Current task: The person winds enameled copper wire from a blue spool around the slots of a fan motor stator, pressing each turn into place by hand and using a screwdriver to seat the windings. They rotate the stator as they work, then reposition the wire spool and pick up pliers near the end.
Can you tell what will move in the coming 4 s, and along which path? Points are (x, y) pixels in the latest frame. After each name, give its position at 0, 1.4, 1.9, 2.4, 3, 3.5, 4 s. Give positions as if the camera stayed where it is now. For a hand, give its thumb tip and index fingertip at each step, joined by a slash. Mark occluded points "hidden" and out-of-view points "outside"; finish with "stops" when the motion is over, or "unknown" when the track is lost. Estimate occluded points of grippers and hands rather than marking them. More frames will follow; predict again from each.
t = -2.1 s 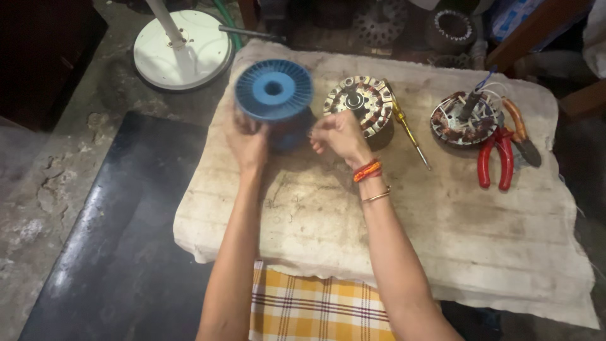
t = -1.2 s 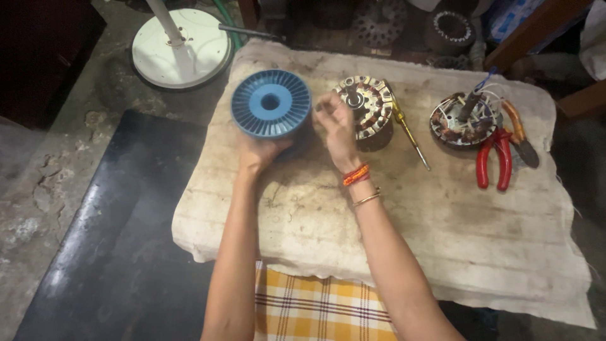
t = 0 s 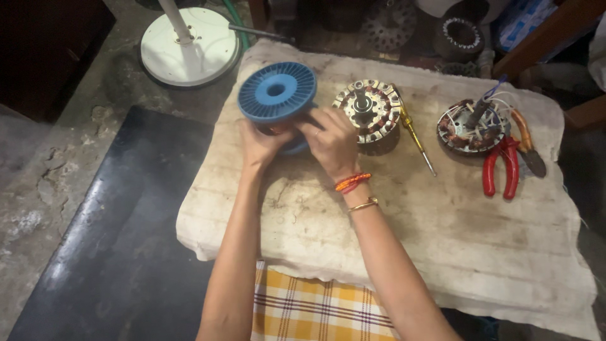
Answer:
blue spool of copper wire: (278, 102) (297, 102) stops
red-handled cutting pliers: (501, 161) (502, 153) (523, 162) (342, 191) (338, 164) (341, 167) (428, 180)
left hand: (294, 128)/(283, 116) (309, 152)/(300, 138) (312, 154)/(307, 137) (302, 157)/(298, 142) (302, 159)/(298, 142) (294, 155)/(297, 144) (229, 75)/(232, 73)
right hand: (307, 125)/(300, 122) (481, 163)/(514, 150) (501, 165)/(513, 166) (335, 199)/(322, 191) (333, 170)/(331, 174) (321, 173)/(329, 173) (415, 195)/(424, 181)

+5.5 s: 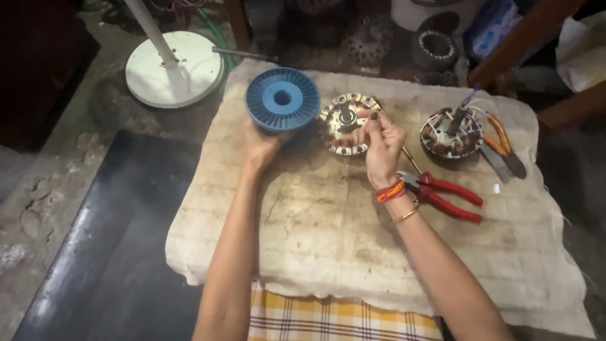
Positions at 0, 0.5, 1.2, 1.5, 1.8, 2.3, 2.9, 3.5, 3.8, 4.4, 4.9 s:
blue spool of copper wire: (283, 106) (294, 94) (282, 96) (279, 96) (286, 95) (280, 99) (265, 100) (269, 101) (269, 100) (260, 95) (264, 99)
left hand: (293, 128)/(277, 99) (308, 123)/(285, 92) (282, 114)/(250, 88) (290, 125)/(249, 92) (296, 118)/(247, 88) (302, 118)/(276, 97) (282, 122)/(264, 98) (296, 106)/(234, 89) (291, 109)/(253, 86) (284, 105)/(234, 89) (284, 123)/(266, 83)
right hand: (373, 113)/(357, 115) (358, 134)/(342, 133) (397, 131)/(385, 126) (405, 134)/(391, 126) (417, 145)/(407, 135) (412, 143)/(403, 131) (369, 133)/(364, 128) (370, 136)/(370, 148) (398, 145)/(397, 158) (410, 150)/(405, 169) (436, 135)/(432, 147)

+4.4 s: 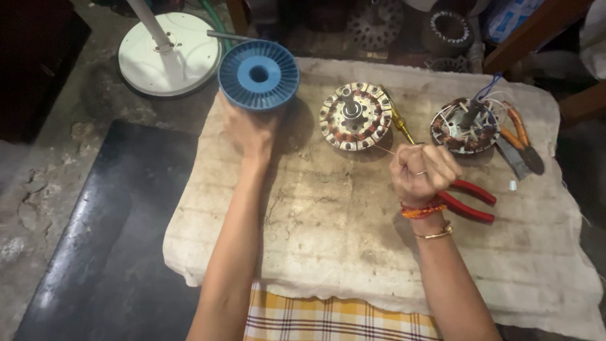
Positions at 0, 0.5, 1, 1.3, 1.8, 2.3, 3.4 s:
blue spool of copper wire: (259, 83) (264, 88) (255, 86) (257, 88) (244, 82) (241, 83) (276, 114)
left hand: (285, 94)/(232, 77) (285, 113)/(266, 70) (287, 94)/(236, 73) (275, 112)/(258, 71) (274, 89)/(217, 83) (275, 90)/(233, 83) (283, 127)/(271, 92)
right hand: (418, 142)/(412, 163) (446, 126)/(442, 139) (477, 127)/(469, 139) (469, 126)/(464, 134) (482, 134)/(470, 151) (445, 120)/(445, 120) (454, 131)/(471, 100)

